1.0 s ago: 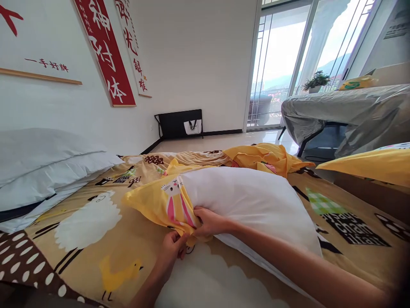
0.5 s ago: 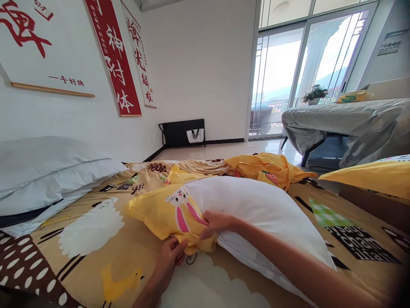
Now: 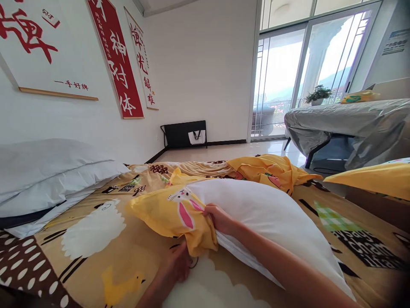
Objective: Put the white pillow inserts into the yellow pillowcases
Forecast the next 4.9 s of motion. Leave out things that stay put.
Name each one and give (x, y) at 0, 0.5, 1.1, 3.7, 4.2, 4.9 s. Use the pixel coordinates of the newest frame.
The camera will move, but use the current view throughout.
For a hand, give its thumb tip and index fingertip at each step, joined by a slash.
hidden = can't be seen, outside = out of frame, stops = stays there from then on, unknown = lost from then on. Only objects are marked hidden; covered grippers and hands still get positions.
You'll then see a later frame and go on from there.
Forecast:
white pillow insert: (263, 222) (263, 224) (263, 228) (255, 221) (232, 224) (206, 226)
yellow rabbit-print pillowcase: (174, 212) (174, 212) (171, 212) (156, 210) (174, 193) (193, 174)
left hand: (186, 240)/(189, 254) (170, 224)/(165, 234) (163, 221)/(163, 229) (199, 241)/(203, 245) unknown
right hand: (200, 214)/(203, 213) (194, 212)/(192, 215) (196, 216)/(193, 217) (285, 208)/(298, 206) unknown

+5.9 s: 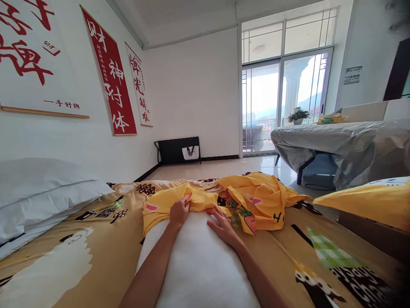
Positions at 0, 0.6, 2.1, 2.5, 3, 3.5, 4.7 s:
white pillow insert: (195, 252) (201, 277) (206, 302) outside outside outside (204, 272)
yellow rabbit-print pillowcase: (179, 201) (173, 226) (178, 233) (179, 229) (182, 241) (192, 247) (193, 223)
left hand: (188, 203)/(189, 203) (126, 256)/(124, 269) (169, 297)/(168, 278) (176, 267)/(185, 261) (188, 294)/(201, 284) (147, 247)/(146, 260) unknown
right hand: (208, 221)/(206, 214) (206, 231)/(205, 236) (216, 267)/(203, 242) (211, 247)/(203, 249) (224, 278)/(212, 276) (225, 219)/(224, 224) (223, 223)/(230, 232)

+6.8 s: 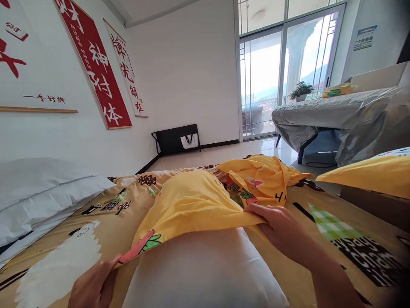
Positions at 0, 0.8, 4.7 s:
white pillow insert: (202, 265) (202, 265) (183, 224)
yellow rabbit-print pillowcase: (192, 207) (187, 180) (167, 208)
right hand: (255, 217)/(242, 216) (217, 160)/(217, 163) unknown

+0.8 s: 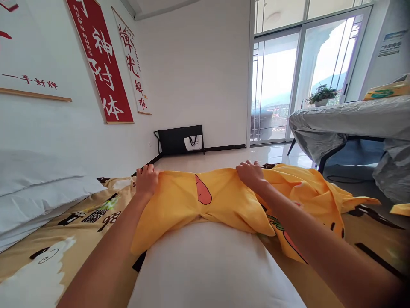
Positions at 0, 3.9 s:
white pillow insert: (208, 261) (205, 305)
yellow rabbit-print pillowcase: (200, 198) outside
left hand: (154, 174)/(158, 176) (151, 229)/(157, 239)

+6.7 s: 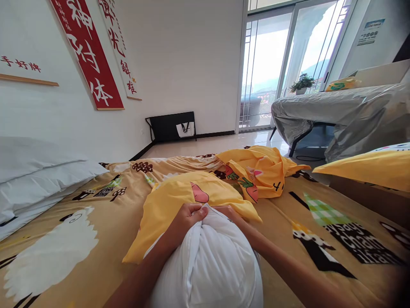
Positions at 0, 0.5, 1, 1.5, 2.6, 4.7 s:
white pillow insert: (208, 261) (215, 274) (207, 274) (212, 276) (206, 264) (226, 267)
left hand: (213, 209)/(209, 222) (198, 204)/(189, 219) (214, 214)/(206, 226) (220, 221)/(210, 234) (225, 206)/(222, 212) unknown

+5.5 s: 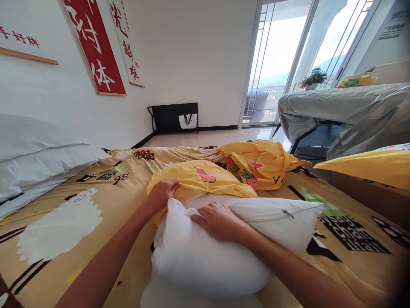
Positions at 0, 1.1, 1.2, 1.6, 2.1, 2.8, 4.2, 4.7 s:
white pillow insert: (224, 241) (221, 234) (224, 241) (224, 232) (229, 222) (232, 220) (233, 234) (241, 232)
yellow rabbit-print pillowcase: (195, 181) (191, 178) (190, 180) (191, 178) (187, 173) (180, 173) (179, 180) (184, 180)
left hand: (179, 185)/(179, 191) (175, 193)/(179, 193) (175, 192)/(181, 191) (175, 191)/(183, 188) (177, 191)/(174, 194) (173, 199)/(175, 184) (187, 211)/(188, 198) (174, 207)/(174, 201)
right hand: (193, 215)/(202, 222) (194, 201)/(203, 205) (193, 207)/(201, 210) (192, 203)/(196, 202) (217, 180)/(222, 186) (222, 176)/(227, 184) (208, 188)/(207, 186) (181, 242)/(185, 201)

